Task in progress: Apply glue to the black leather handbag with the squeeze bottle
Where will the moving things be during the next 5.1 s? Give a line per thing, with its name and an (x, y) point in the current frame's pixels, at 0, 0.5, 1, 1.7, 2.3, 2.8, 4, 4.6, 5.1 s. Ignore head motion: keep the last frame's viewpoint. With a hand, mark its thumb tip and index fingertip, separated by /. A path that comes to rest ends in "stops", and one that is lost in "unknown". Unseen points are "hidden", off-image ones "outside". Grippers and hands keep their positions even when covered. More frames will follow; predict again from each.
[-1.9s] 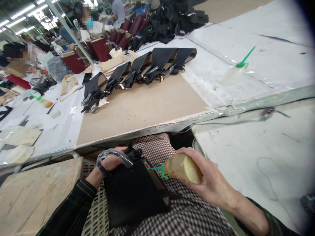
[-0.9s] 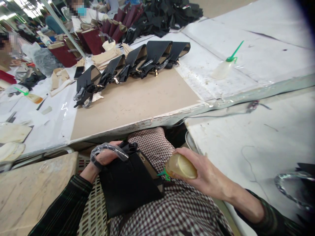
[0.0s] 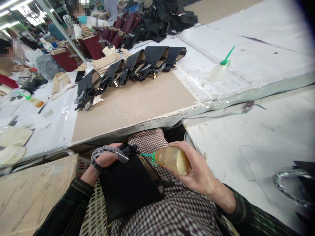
black leather handbag: (130, 184) (130, 184) (125, 180) (134, 177) (134, 183) (133, 185) (136, 187) stops
amber glue squeeze bottle with green nozzle: (171, 159) (179, 172) (181, 164) (173, 155) (174, 159) (178, 159) (184, 180) (183, 174) (181, 168)
left hand: (126, 153)/(127, 154) (129, 153)/(128, 155) (122, 161)/(123, 157) (120, 181)/(127, 182) (120, 196)/(130, 196) (122, 200)/(131, 202) (123, 201)/(130, 205) (123, 196)/(129, 203) (124, 193)/(128, 200)
right hand: (168, 165)/(170, 146) (179, 175)/(173, 157) (176, 164)/(177, 153) (168, 157)/(171, 145) (169, 160)/(171, 150) (173, 159)/(176, 150) (178, 175)/(177, 174) (178, 170)/(178, 167) (175, 167)/(178, 158)

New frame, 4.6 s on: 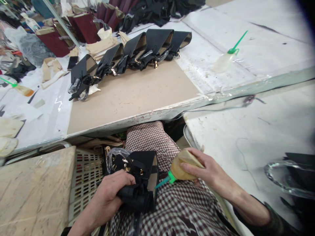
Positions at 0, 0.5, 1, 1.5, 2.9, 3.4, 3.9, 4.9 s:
black leather handbag: (137, 178) (137, 177) (137, 172) hidden (133, 148) (132, 153) (129, 159) (124, 156)
amber glue squeeze bottle with green nozzle: (186, 166) (182, 160) (186, 158) (203, 156) (164, 152) hidden hidden (160, 142)
left hand: (124, 187)/(131, 194) (125, 185)/(130, 191) (122, 179)/(131, 179) unknown
right hand: (181, 162)/(179, 158) (177, 159)/(179, 150) (182, 155)/(182, 149) (206, 149)/(194, 149) (164, 143)/(159, 141) (144, 126)/(144, 115) unknown

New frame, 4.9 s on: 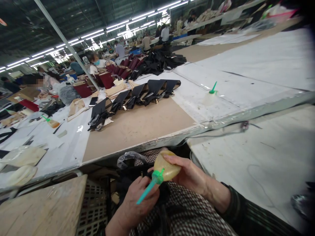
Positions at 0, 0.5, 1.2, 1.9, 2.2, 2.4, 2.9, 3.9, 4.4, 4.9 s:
black leather handbag: (138, 180) (145, 182) (146, 183) (131, 182) (110, 162) (99, 143) (85, 119) hidden hidden hidden
amber glue squeeze bottle with green nozzle: (166, 167) (181, 166) (175, 183) (197, 161) (201, 160) (205, 159) (210, 158) outside outside hidden
left hand: (157, 193)/(161, 191) (151, 192)/(156, 191) (145, 186)/(152, 188) (119, 176)/(118, 179) (86, 147)/(83, 146) unknown
right hand: (165, 156)/(157, 161) (180, 158)/(172, 157) (175, 170)/(166, 180) (201, 152)/(192, 159) unknown

